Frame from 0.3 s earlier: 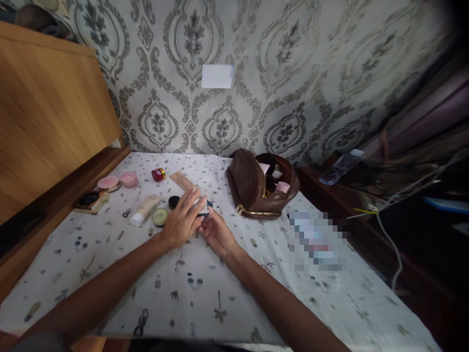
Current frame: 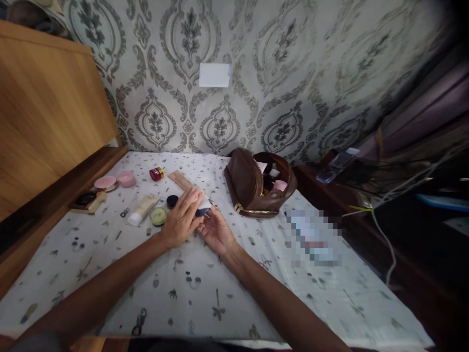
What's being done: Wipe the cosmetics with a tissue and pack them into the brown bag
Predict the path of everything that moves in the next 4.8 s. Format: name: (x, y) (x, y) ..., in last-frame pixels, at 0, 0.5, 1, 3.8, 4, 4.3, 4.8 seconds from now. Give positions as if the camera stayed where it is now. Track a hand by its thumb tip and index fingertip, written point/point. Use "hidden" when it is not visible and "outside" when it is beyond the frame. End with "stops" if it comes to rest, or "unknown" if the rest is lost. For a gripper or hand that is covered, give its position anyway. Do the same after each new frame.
cosmetic bottle with dark blue cap: (203, 206) (198, 204) (206, 200) (254, 154) (259, 156) (264, 158) (264, 158)
white tissue: hidden (186, 226) (190, 224) (223, 237) (224, 239) (220, 243) (219, 240)
left hand: (201, 215)/(205, 195) (199, 204)/(196, 204) (201, 205)/(191, 217) (230, 223)/(223, 235) stops
right hand: (208, 204)/(202, 207) (199, 213)/(197, 202) (200, 212)/(208, 193) (254, 156)/(255, 154) (264, 149)/(261, 151) (284, 165)/(273, 168) (276, 164)/(268, 154)

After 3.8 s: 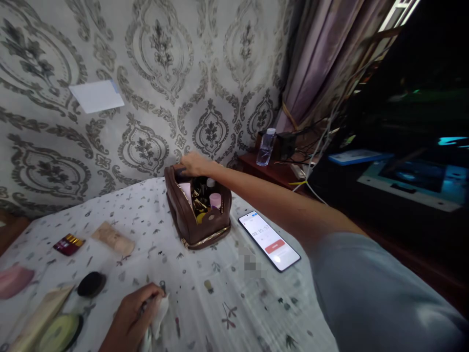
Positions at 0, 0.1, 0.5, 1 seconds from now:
white tissue: (156, 318) (157, 321) (153, 333) (151, 327)
right hand: (181, 174)/(183, 169) (182, 166)/(184, 167) (200, 181)/(193, 187) (193, 182)/(184, 172)

